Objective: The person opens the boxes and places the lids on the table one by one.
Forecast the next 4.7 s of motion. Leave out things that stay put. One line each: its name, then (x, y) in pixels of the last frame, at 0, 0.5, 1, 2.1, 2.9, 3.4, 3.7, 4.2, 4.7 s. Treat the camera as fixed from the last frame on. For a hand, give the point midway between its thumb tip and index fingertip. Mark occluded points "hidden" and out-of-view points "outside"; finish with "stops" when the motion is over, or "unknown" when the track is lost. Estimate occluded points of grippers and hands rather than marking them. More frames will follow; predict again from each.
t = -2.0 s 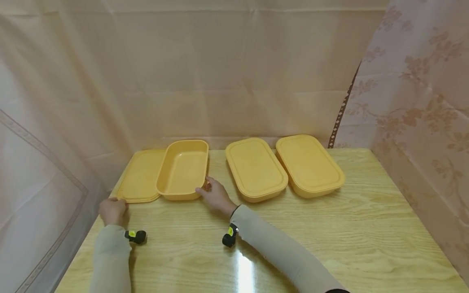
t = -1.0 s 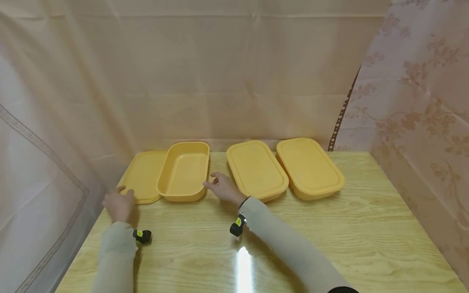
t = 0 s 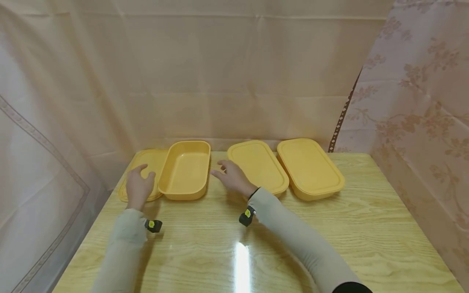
left hand: (149, 167) (161, 165) (174, 163) (195, 165) (212, 169) (224, 174) (229, 175) (237, 180) (241, 179)
right hand: (215, 166) (220, 164) (222, 162) (238, 163) (247, 166) (255, 167) (258, 166) (263, 167) (268, 169)

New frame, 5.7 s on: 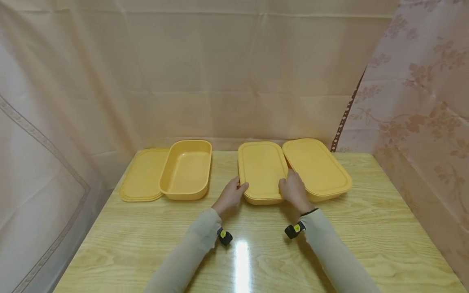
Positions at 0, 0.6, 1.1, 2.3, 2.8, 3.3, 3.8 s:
yellow plastic lid: (262, 170) (268, 170) (273, 169) (278, 170) stops
yellow plastic box: (263, 179) (268, 179) (273, 178) (278, 178) stops
yellow plastic box with lid: (317, 169) (321, 169) (325, 168) (331, 169) stops
left hand: (248, 179) (248, 175) (252, 175) (257, 175) (259, 177) (257, 175) (267, 178)
right hand: (287, 176) (293, 175) (299, 175) (305, 175) stops

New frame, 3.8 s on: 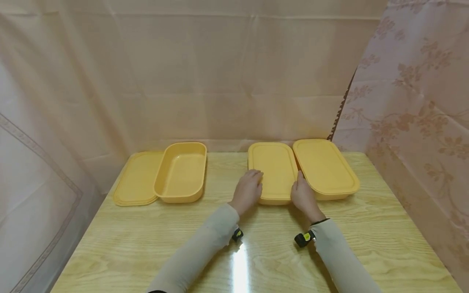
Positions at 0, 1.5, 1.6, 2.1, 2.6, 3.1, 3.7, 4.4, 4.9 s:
left hand: (263, 178) (280, 195) (280, 195) (279, 196) (279, 197) (278, 198) (281, 199) (284, 200) (285, 200)
right hand: (300, 176) (300, 175) (300, 176) (291, 182) (290, 189) (291, 191) stops

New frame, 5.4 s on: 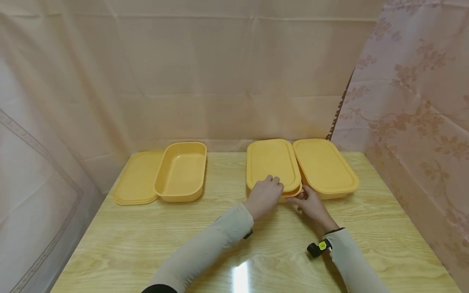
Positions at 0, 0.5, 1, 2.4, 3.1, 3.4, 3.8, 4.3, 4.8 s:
yellow plastic lid: (273, 166) (272, 164) (271, 162) (266, 157) (262, 154) (261, 154) (258, 153) (255, 155) (251, 157)
left hand: (279, 190) (277, 189) (277, 188) (271, 186) (266, 184) (264, 184) (261, 184) (259, 185) (255, 186)

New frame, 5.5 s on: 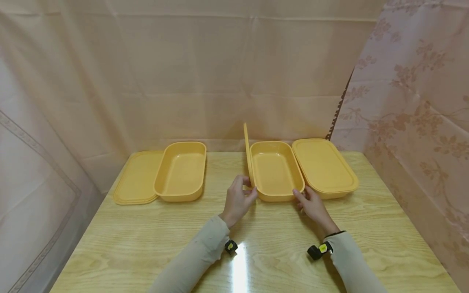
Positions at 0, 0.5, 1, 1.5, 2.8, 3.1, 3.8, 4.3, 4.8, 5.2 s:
yellow plastic lid: (248, 157) (249, 159) (249, 159) (248, 161) (245, 165) (244, 165) (241, 165) (238, 166) (235, 167) (234, 168)
left hand: (253, 186) (253, 186) (252, 187) (253, 190) (250, 190) (249, 191) (246, 193) (242, 193) (238, 192) (234, 193)

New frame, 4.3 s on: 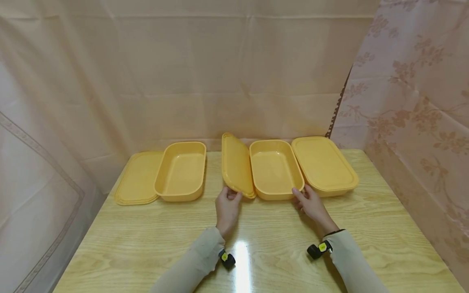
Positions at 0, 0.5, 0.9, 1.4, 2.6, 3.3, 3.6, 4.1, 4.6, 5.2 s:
yellow plastic lid: (237, 165) (235, 166) (233, 167) (231, 169) (227, 175) stops
left hand: (241, 192) (238, 191) (234, 192) (232, 194) (227, 200) (227, 204) (228, 204) (233, 203) (242, 198) (253, 188)

